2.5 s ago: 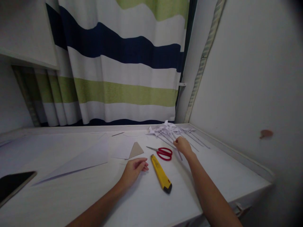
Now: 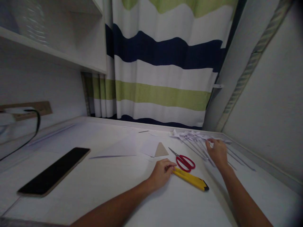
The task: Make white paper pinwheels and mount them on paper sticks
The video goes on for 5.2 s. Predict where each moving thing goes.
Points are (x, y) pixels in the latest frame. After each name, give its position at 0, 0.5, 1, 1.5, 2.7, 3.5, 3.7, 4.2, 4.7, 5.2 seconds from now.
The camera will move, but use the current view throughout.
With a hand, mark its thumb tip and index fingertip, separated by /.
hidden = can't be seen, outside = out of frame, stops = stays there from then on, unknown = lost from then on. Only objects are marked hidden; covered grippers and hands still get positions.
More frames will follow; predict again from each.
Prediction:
small white paper sheet: (149, 147) (149, 147) (149, 147) (149, 147) (150, 166) (150, 155) (151, 159) (161, 178) (157, 183) (155, 186)
yellow utility knife: (190, 179) (199, 182) stops
left hand: (173, 167)/(178, 167) (153, 155)/(158, 152) (122, 147)/(123, 144) (122, 147)/(122, 142) (141, 149)/(144, 146) (143, 149)/(140, 136) (144, 150)/(140, 138) (149, 180)/(155, 180) (141, 175)/(152, 175) (143, 175)/(151, 173)
right hand: (206, 141)/(208, 140) (167, 156)/(165, 155) (158, 152)/(158, 152) (155, 144)/(157, 142) (153, 151)/(154, 148) (157, 149)/(157, 152) (156, 152)/(155, 155) (164, 168)/(163, 168) (164, 179)/(155, 171) (162, 183)/(152, 176)

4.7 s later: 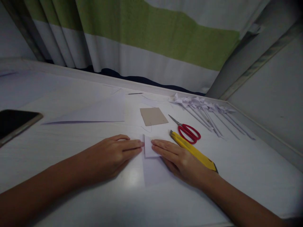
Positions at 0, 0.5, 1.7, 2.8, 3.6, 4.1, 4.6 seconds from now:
small white paper sheet: (154, 161) (151, 165) (149, 169) (148, 170) (148, 171) (150, 172) (152, 173)
left hand: (131, 155)/(147, 153) (133, 154)/(145, 150) (131, 151)/(146, 145) (134, 161)/(143, 150) (138, 164)/(146, 150) (143, 160)/(146, 150) (142, 164)/(145, 150)
right hand: (164, 157)/(151, 148) (162, 164)/(147, 155) (158, 167)/(145, 159) (158, 168)/(145, 161) stops

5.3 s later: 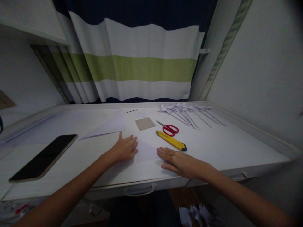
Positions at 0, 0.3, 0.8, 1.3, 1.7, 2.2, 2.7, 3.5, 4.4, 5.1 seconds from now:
small white paper sheet: (145, 152) (144, 149) (138, 154) (138, 154) (141, 152) (149, 152) (148, 151) (137, 117) (133, 112) (135, 111)
red-handled scissors: (169, 129) (169, 129) (169, 129) (169, 129) (169, 129) (169, 129) (169, 129) (166, 129) (160, 120) (152, 134)
left hand: (137, 150)/(138, 146) (136, 150)/(138, 147) (138, 150)/(137, 139) (138, 151)/(139, 138) (138, 151)/(140, 139) (143, 152)/(150, 144) (147, 148)/(149, 145) (137, 123)/(137, 118) (134, 120)/(133, 111) (136, 120)/(135, 111)
right hand: (165, 169)/(157, 155) (151, 143)/(147, 136) (138, 149)/(138, 139) (138, 148)/(138, 137) (146, 153)/(147, 143) (159, 159)/(157, 150) (152, 144)/(152, 142) (165, 118)/(164, 121) (154, 124)/(156, 121) (154, 128)/(145, 138)

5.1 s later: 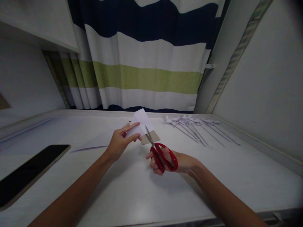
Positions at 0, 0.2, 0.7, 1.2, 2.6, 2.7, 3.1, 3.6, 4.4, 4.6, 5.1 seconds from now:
left hand: (141, 135)/(140, 123) (143, 136)/(142, 124) (145, 137)/(144, 126) (145, 137)/(144, 125) (144, 137)/(144, 127) (143, 137)/(144, 127) (143, 137)/(144, 131) stops
right hand: (165, 148)/(151, 159) (164, 146)/(151, 159) (165, 145)/(151, 158) (164, 147)/(151, 160) (155, 145)/(149, 159) (155, 146)/(149, 160) (155, 145)/(149, 158) (155, 146)/(149, 159) (155, 147)/(151, 160) stops

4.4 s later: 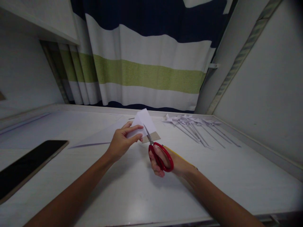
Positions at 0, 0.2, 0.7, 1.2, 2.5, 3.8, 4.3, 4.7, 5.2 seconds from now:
small white paper sheet: (143, 123) (143, 123) (143, 122) (137, 125) (146, 133) (147, 140) stops
red-handled scissors: (156, 151) (156, 150) (160, 150) (161, 144) (164, 155) (160, 153) stops
left hand: (143, 134)/(144, 127) (143, 134)/(144, 127) (140, 132)/(142, 128) (139, 132)/(140, 129) (143, 139)/(142, 131) (148, 139)/(146, 136) stops
right hand: (156, 146)/(151, 160) (156, 146)/(152, 160) (158, 146)/(155, 159) (156, 145)/(157, 152) (165, 142)/(157, 167) (163, 143)/(148, 163) (160, 145)/(149, 162) (157, 146)/(151, 163) (156, 147)/(152, 165)

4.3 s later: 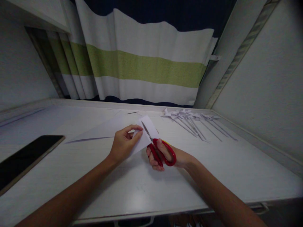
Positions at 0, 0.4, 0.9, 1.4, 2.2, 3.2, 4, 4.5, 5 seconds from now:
small white paper sheet: (143, 134) (143, 135) (143, 135) (142, 136) (138, 137) (136, 140) (141, 149) (146, 153) (147, 152)
left hand: (144, 133)/(143, 131) (144, 133)/(143, 130) (144, 133)/(143, 130) (144, 133)/(143, 130) (137, 127)/(136, 126) (138, 129)/(137, 127) (145, 134)/(142, 132) (148, 137)/(146, 135) (148, 137)/(146, 136)
right hand: (157, 139)/(146, 156) (154, 140)/(148, 157) (153, 140)/(149, 158) (154, 140)/(148, 157) (150, 144)/(152, 152) (162, 157)/(149, 158) (163, 140)/(153, 164) (163, 140)/(156, 165) (159, 141)/(155, 168)

